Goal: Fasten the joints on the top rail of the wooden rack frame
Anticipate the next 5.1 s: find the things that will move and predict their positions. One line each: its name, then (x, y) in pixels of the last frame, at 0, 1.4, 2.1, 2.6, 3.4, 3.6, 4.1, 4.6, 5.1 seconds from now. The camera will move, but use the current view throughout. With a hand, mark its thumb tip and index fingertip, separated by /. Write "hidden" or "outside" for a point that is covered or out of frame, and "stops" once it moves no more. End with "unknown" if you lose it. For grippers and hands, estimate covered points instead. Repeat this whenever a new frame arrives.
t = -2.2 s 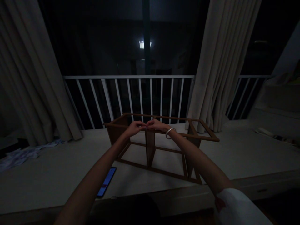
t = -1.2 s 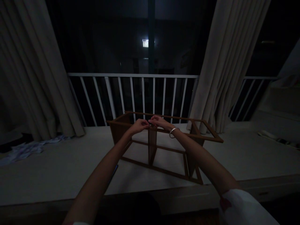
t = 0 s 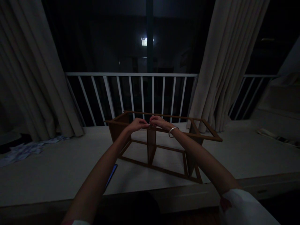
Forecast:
left hand: (149, 126)/(148, 126) (148, 127)/(148, 127) (148, 127)/(149, 123) (145, 124)/(146, 124) (142, 124)/(144, 126) (142, 123)/(145, 125) (147, 125)/(148, 123) stops

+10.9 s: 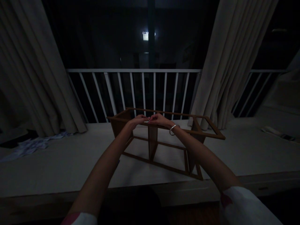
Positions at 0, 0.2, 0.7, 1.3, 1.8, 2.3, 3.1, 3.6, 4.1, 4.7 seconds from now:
right hand: (150, 123)/(151, 123) (150, 122)/(151, 123) (153, 114)/(152, 119) (153, 115)/(153, 117) (152, 116)/(155, 119) (152, 118)/(154, 121) (151, 119)/(151, 123) stops

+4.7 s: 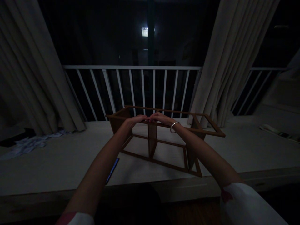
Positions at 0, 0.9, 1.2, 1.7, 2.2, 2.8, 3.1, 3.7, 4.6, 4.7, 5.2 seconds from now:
right hand: (151, 119)/(150, 122) (150, 120)/(150, 119) (150, 120)/(149, 119) (150, 120)/(149, 121) (150, 120)/(149, 120) (150, 119)/(150, 120) (151, 119)/(150, 120) (151, 119)/(149, 120) (150, 120)/(150, 114) stops

